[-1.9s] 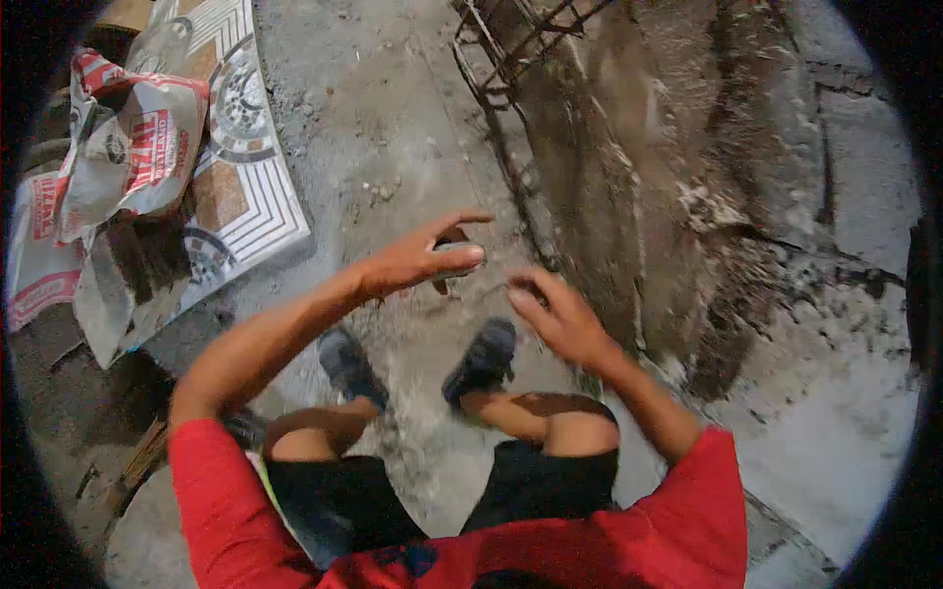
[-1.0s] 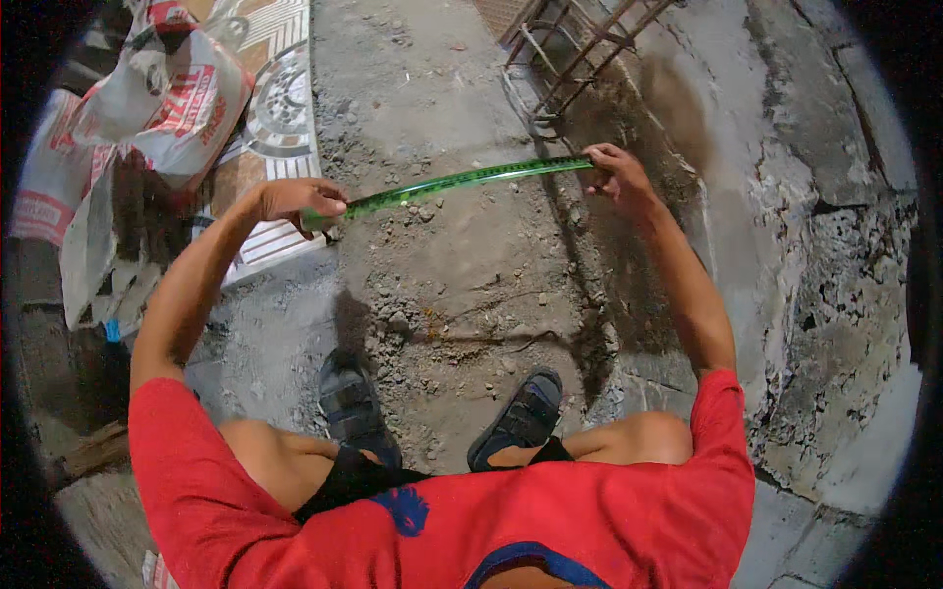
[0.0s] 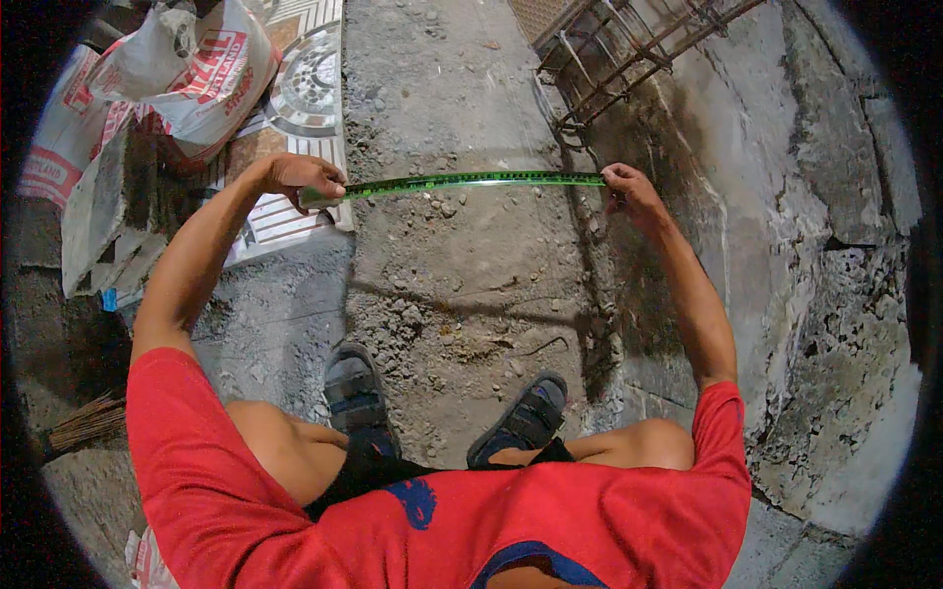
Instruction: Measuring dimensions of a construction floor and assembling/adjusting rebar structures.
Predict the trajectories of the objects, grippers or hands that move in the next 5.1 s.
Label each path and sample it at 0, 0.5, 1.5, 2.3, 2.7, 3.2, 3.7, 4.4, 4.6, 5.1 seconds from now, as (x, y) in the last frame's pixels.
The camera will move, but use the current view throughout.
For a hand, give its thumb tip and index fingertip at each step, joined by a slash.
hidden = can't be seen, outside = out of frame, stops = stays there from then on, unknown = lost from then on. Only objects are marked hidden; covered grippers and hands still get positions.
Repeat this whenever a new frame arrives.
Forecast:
green tape measure: (317, 196) (300, 197) (281, 133) (287, 120) (296, 115) (289, 118) (282, 124) (304, 122) stops
left hand: (343, 192)/(339, 197) (331, 187)/(327, 197) (275, 144)/(282, 129) (283, 127)/(295, 104) (290, 130)/(299, 103) (286, 133)/(292, 107) (278, 109)/(284, 84) (532, 278)/(529, 271) (541, 274)/(538, 267) (542, 267)/(549, 262)
right hand: (606, 171)/(604, 178) (589, 166)/(589, 176) (598, 235)/(597, 246) (606, 281)/(608, 287) (606, 283)/(608, 290) (595, 289)/(599, 292) (585, 291)/(584, 283) (546, 265)/(549, 261) (547, 259)/(548, 256) (549, 270)/(550, 265)

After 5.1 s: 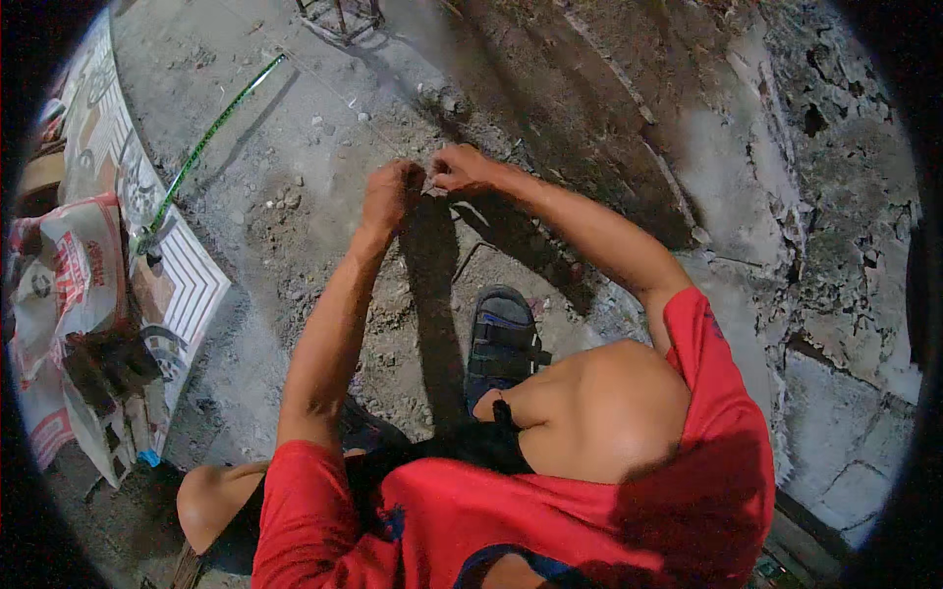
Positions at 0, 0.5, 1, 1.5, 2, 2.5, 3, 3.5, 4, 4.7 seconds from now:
thin nylon string line: (418, 168) (428, 177) (432, 172) (423, 175) (434, 182) (451, 189) (460, 190) (441, 175) (456, 169) (454, 167)
left hand: (419, 182)/(423, 172) (425, 176)/(418, 171) (428, 173)/(430, 182) (423, 175)/(417, 181) (428, 178)/(425, 185) (434, 181)/(430, 187) (437, 181)/(432, 192) (419, 168)/(416, 178) (411, 161)/(405, 166) (403, 161)/(400, 160)
right hand: (436, 177)/(437, 170) (434, 180)/(440, 174) (431, 175)/(437, 171) (432, 177)/(439, 173) (456, 182)/(456, 176) (499, 167)/(497, 170) (496, 167)/(492, 168) (478, 169)/(476, 175) (518, 157)/(513, 161) (519, 159)/(514, 161)

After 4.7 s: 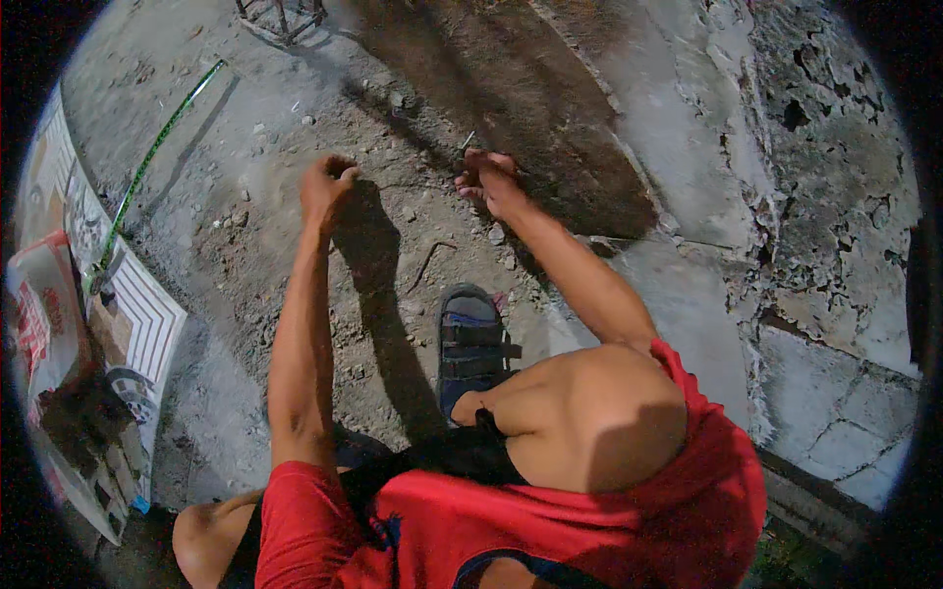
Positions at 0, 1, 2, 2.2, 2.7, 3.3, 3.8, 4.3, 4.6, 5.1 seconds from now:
thin nylon string line: (404, 168) hidden hidden hidden (339, 185) (330, 184) (273, 294) (306, 231) (328, 197) (388, 169)
left hand: (351, 167)/(347, 166) (402, 174)/(398, 175) (449, 117)/(450, 113) (381, 173)/(388, 155) (209, 264)/(217, 260) (217, 259)/(224, 249) (199, 418)/(200, 407) (140, 232)/(134, 237) (260, 219)/(264, 207) (358, 184)/(354, 180)
right hand: (470, 154)/(465, 157) (439, 167)/(445, 159) (513, 122)/(507, 100) (450, 165)/(445, 147) (455, 154)/(449, 155) (440, 159)/(442, 150) (423, 152)/(420, 148) (424, 276)/(418, 267) (398, 201)/(397, 191) (388, 167)/(384, 165)

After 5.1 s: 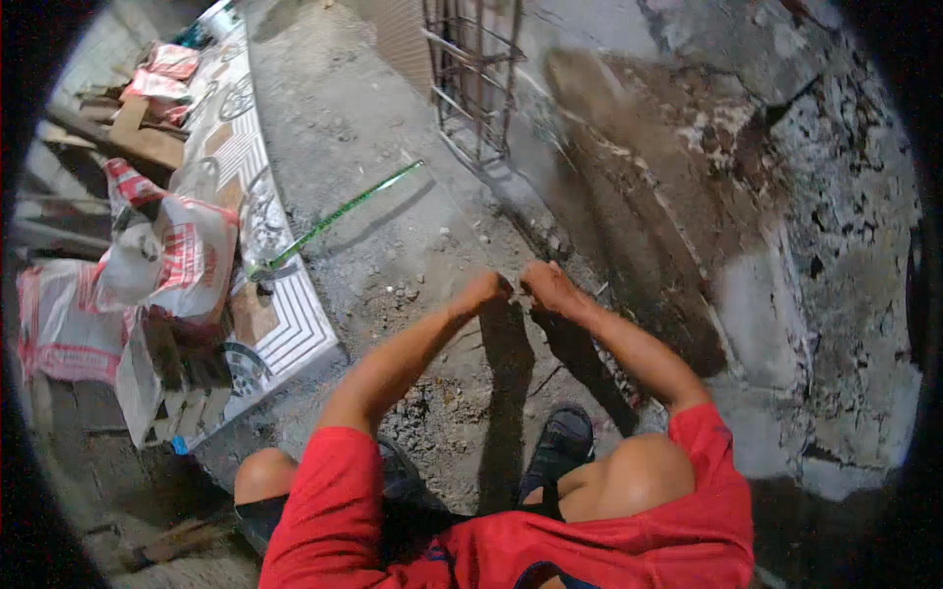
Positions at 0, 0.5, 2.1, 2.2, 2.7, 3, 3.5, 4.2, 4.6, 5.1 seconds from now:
thin nylon string line: (516, 287) (504, 267) (497, 274) (508, 279) (490, 275) stops
left hand: (489, 293)/(485, 288) (499, 278)/(494, 269) (504, 278)/(501, 279) (503, 278)/(499, 277) (491, 279)/(483, 288) (492, 279)/(486, 281) (485, 279)/(489, 276) (486, 275)/(480, 276) (487, 276)/(485, 283) (486, 273)/(490, 271)
right hand: (516, 285)/(513, 282) (519, 269)/(513, 263) (510, 278)/(515, 275) (507, 280)/(511, 276) (499, 279)/(504, 275) (502, 276)/(504, 271) (496, 279)/(494, 274) (500, 284)/(501, 275) (496, 284)/(497, 274) (495, 275)/(494, 268)

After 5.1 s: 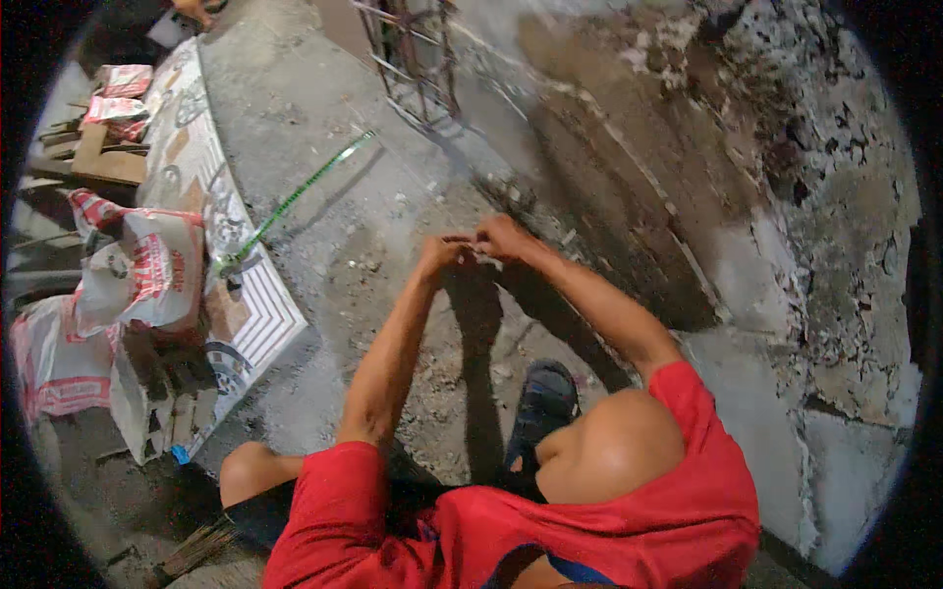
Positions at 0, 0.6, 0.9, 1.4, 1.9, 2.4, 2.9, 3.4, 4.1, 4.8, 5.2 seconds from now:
thin nylon string line: (471, 241) (474, 236) (462, 242) (462, 239) (457, 245) (462, 245) (491, 240) stops
left hand: (468, 244)/(472, 241) (475, 238)/(478, 231) (462, 248)/(459, 231) (460, 250)/(466, 228) (455, 253)/(461, 221) (462, 234)/(461, 243) (484, 242)/(475, 241) (478, 252)/(472, 245) (484, 251)/(482, 243) (489, 260)/(485, 245) (493, 256)/(488, 241)
right hand: (478, 245)/(476, 238) (481, 248)/(481, 240) (470, 249)/(468, 239) (471, 241)/(465, 235) (461, 246)/(466, 246) (466, 255)/(466, 248) (500, 243)/(500, 238) (489, 214)/(489, 215) (485, 223)/(489, 222) (502, 223)/(503, 224) (485, 217)/(485, 215)

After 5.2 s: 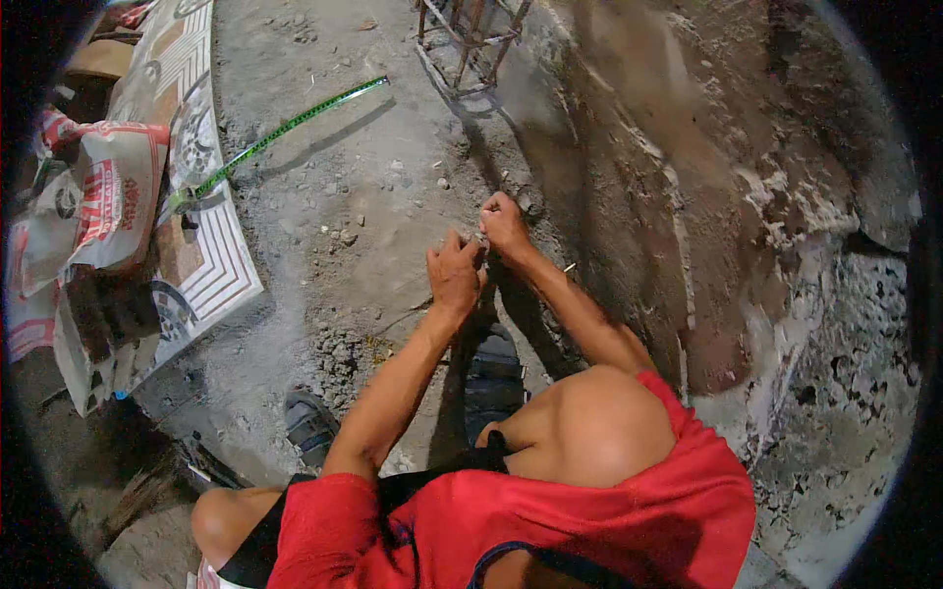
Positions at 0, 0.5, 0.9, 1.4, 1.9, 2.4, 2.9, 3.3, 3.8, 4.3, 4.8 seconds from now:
thin nylon string line: (480, 236) (460, 235) (455, 226) (487, 232) (482, 239) (492, 239) (488, 238) (495, 235) (489, 238) (499, 224) (499, 220)
left hand: (477, 264)/(477, 247) (463, 262)/(459, 255) (467, 262)/(463, 254) (469, 247)/(466, 234) (462, 244)/(455, 240) (471, 256)/(474, 243) (470, 267)/(479, 245) (475, 268)/(483, 248) (487, 265)/(489, 247) (492, 229)/(487, 235) (489, 234)/(485, 234)
right hand: (479, 212)/(480, 210) (460, 204)/(463, 206) (455, 197)/(456, 198) (501, 206)/(505, 209) (503, 215)/(503, 209) (505, 226)/(507, 225) (499, 221)/(500, 223) (503, 226)/(506, 224) (488, 218)/(491, 217) (503, 212)/(505, 217) (500, 196)/(503, 200)

